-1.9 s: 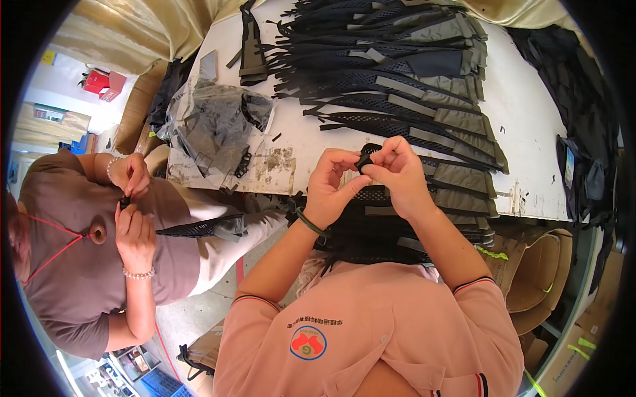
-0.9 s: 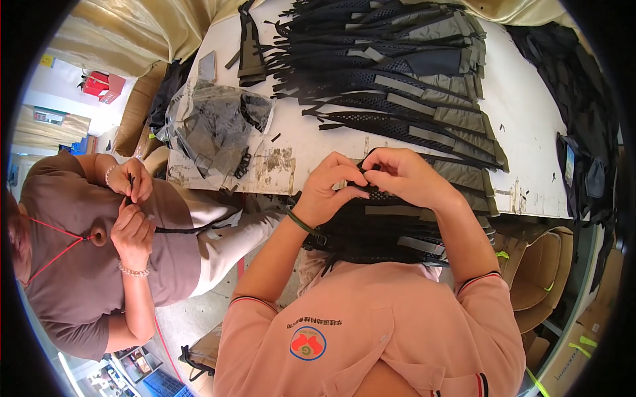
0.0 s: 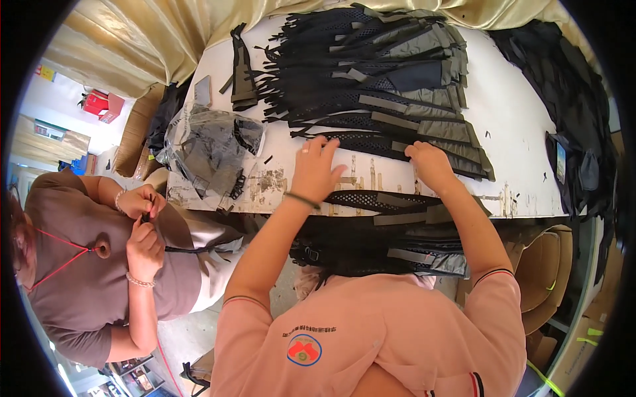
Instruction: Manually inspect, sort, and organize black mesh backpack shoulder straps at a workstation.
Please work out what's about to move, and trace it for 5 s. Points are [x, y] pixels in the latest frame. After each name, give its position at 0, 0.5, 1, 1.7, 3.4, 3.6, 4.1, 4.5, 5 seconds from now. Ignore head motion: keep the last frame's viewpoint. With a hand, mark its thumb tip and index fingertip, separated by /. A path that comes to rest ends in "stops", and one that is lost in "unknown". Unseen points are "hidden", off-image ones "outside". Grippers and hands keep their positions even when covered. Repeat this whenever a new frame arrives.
black mesh shoulder strap: [396, 149] [417, 170] [397, 190] [411, 191] [429, 196] [427, 193] [431, 193] [430, 188] [419, 186]
black plastic buckle: hidden hidden hidden [279, 169] [348, 179] [346, 177] [348, 183] [346, 184] [351, 179]
left hand: [342, 168]/[337, 150] [331, 173]/[327, 171] [283, 182]/[282, 178] [285, 179]/[278, 173] [343, 191]/[344, 182] [342, 189]/[340, 179] [343, 193]/[343, 186] [339, 189]/[338, 182] [346, 177]/[348, 178]
right hand: [415, 164]/[413, 156] [378, 172]/[374, 152] [339, 192]/[338, 187] [343, 191]/[343, 191] [353, 185]/[352, 185] [353, 181]/[350, 181] [355, 188]/[352, 189] [354, 191]/[352, 185] [362, 190]/[361, 187]

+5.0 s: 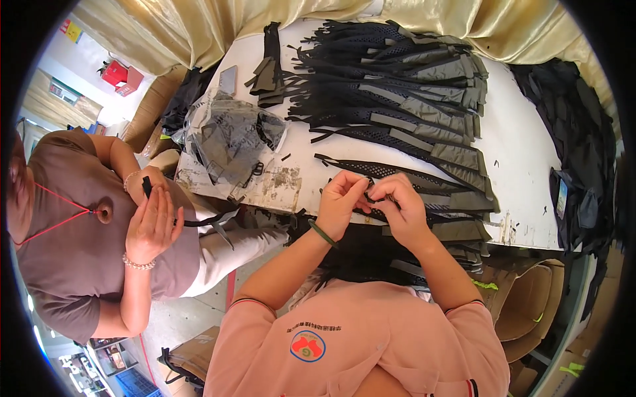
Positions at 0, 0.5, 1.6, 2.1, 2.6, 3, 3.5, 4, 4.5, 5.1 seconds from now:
black mesh shoulder strap: [434, 201] [444, 207] [413, 213] [391, 211] stops
black mesh shoulder strap: [412, 178] [412, 178] [420, 181] [413, 179] [412, 185] [411, 191] [415, 190] [416, 191] [419, 191] [432, 200]
black plastic buckle: hidden hidden hidden hidden hidden hidden hidden hidden [266, 144] [346, 175]
left hand: [366, 184]/[366, 186] [370, 191]/[367, 187] [341, 215]/[335, 209] [372, 229]/[374, 211] [330, 173]/[329, 170] [325, 176]/[329, 178] [262, 150]/[254, 140] [268, 155]/[256, 142] [270, 150]/[264, 146] [343, 177]/[344, 168]
right hand: [379, 199]/[380, 195] [376, 200]/[389, 189] [427, 201]/[431, 194] [395, 178]/[398, 165] [379, 182]/[381, 175] [342, 181]/[340, 175] [341, 178]/[339, 181] [333, 186]/[333, 183] [334, 185]/[334, 184] [354, 178]/[353, 181]

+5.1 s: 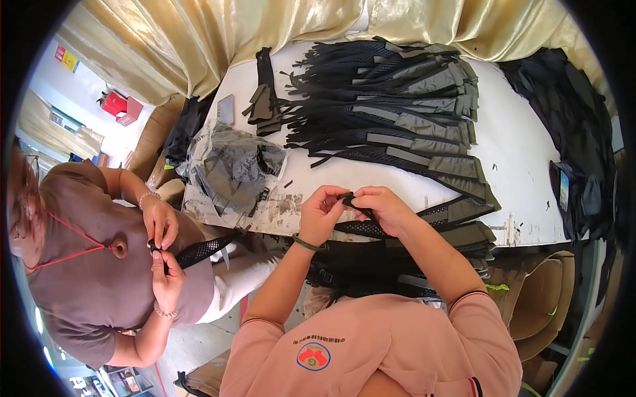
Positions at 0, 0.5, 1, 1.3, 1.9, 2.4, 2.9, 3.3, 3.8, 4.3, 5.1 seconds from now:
black mesh shoulder strap: [431, 215] [432, 216] [432, 217] [432, 213] [429, 203] [430, 198] [433, 204] [411, 231] [402, 225] [402, 225] hidden
black mesh shoulder strap: hidden hidden hidden hidden hidden hidden [409, 160] [409, 160] [405, 163] [406, 199] [409, 214]
black plastic buckle: [347, 198] [350, 197] [350, 198] [354, 200] [366, 206] [371, 202] hidden hidden hidden hidden hidden
left hand: [345, 201]/[345, 192] [346, 206]/[347, 195] [343, 205]/[345, 195] [341, 197]/[344, 193] [358, 202]/[357, 201] [367, 216]/[364, 208] [367, 228]/[368, 218] [324, 228]/[315, 211] [378, 243]/[377, 219] [329, 175]/[329, 177] [272, 173]/[264, 170]
right hand: [355, 201]/[354, 204] [357, 203]/[353, 203] [359, 206]/[358, 200] [362, 217]/[358, 212] [368, 216]/[375, 205] [369, 213]/[380, 203] [374, 209]/[373, 208] [426, 225]/[433, 217] [429, 174]/[430, 169] [450, 217]/[446, 212] [340, 211]/[339, 206]

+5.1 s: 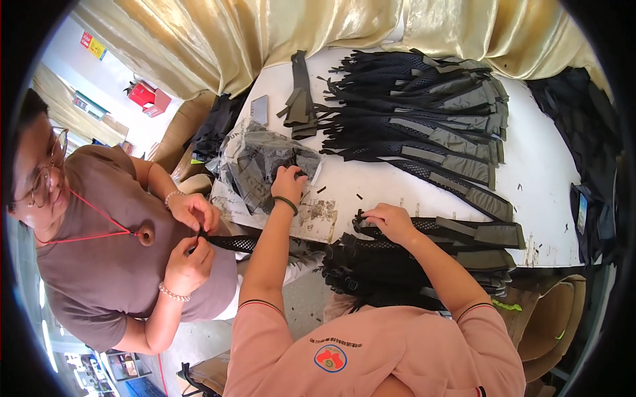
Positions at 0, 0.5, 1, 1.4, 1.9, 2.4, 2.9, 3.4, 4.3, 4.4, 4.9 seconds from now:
black mesh shoulder strap: [437, 227] [451, 230] [465, 230] [465, 231] [465, 234] [462, 226] [464, 226] [439, 234] hidden hidden hidden
black mesh shoulder strap: [442, 181] [442, 181] [442, 181] [442, 181] [442, 181] [442, 181] [442, 181] [450, 182] [456, 225] [451, 226] [445, 226]
black plastic buckle: [299, 175] [357, 199] [381, 212] [383, 219] [390, 218] [401, 216] [406, 217] hidden hidden hidden hidden
left hand: [304, 176]/[296, 172] [347, 199]/[350, 197] [374, 203]/[380, 208] [380, 211]/[386, 217] [385, 206]/[385, 213] [396, 206]/[393, 209] [405, 233]/[404, 220] [379, 239]/[374, 226] [374, 196]/[372, 191] [372, 198]/[370, 194] [307, 175]/[299, 169]
right hand: [371, 219]/[370, 215] [381, 207]/[376, 206] [396, 220]/[392, 218] [396, 226]/[393, 222] [398, 221]/[396, 217] [403, 225]/[409, 215] [413, 215]/[416, 213] [450, 194]/[453, 185] [407, 208]/[406, 189] [385, 208]/[380, 194] [378, 211]/[377, 208]

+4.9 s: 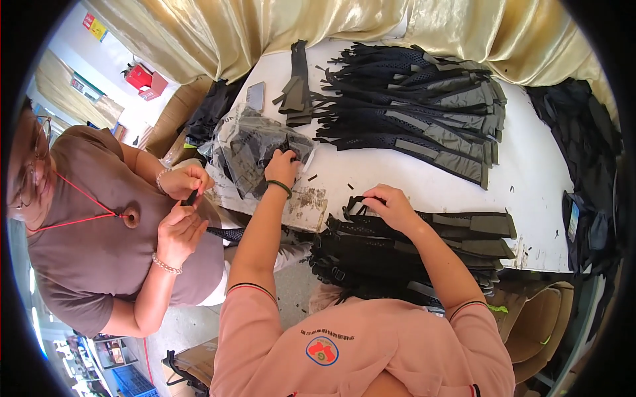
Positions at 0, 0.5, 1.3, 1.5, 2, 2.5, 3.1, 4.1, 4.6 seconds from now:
black mesh shoulder strap: [435, 220] [447, 222] [457, 225] [453, 225] [455, 223] [456, 223] [461, 214] [454, 205] [466, 214]
black plastic buckle: [295, 156] [348, 187] [381, 201] [383, 200] [383, 201] [386, 202] [388, 200] [400, 211] hidden
left hand: [299, 164]/[291, 158] [344, 188]/[341, 185] [373, 208]/[374, 200] [378, 210]/[378, 201] [376, 211]/[378, 203] [378, 213]/[380, 203] [377, 200]/[377, 194] [396, 223]/[396, 212] [392, 237]/[393, 227]
right hand: [368, 203]/[367, 200] [374, 204]/[370, 205] [387, 210]/[383, 210] [388, 208]/[384, 206] [392, 208]/[386, 204] [390, 209]/[386, 208] [395, 218]/[392, 212] [400, 218]/[414, 212] [408, 204]/[408, 210]

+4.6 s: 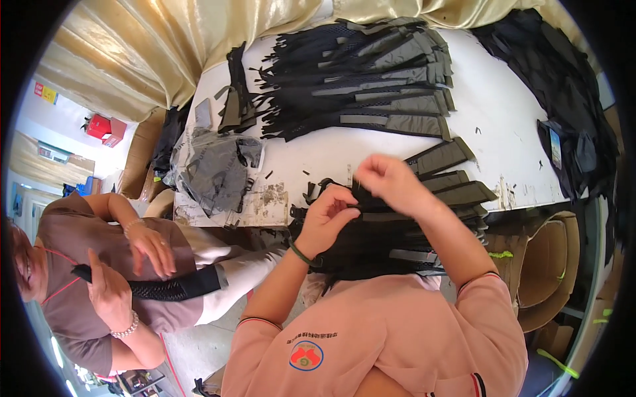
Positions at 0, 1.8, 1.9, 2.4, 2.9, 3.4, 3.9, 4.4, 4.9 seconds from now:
bundle of black mesh straps: [380, 241] [436, 280] [478, 282] [541, 276] [550, 272] [565, 281] [535, 255] hidden hidden
left hand: [352, 211]/[350, 200] [366, 230]/[376, 217] [434, 274]/[444, 256] [547, 275]/[534, 260] [570, 267]/[562, 245] [534, 223]/[536, 213] [467, 228]/[470, 223] [445, 252]/[445, 244] [402, 226]/[402, 220]
right hand: [359, 174]/[362, 179] [431, 310]/[433, 235] [455, 308]/[471, 230] [534, 281]/[533, 252] [556, 281]/[553, 259] [590, 281]/[586, 275] [514, 262]/[512, 264] [495, 278]/[495, 278] [525, 235]/[532, 231]

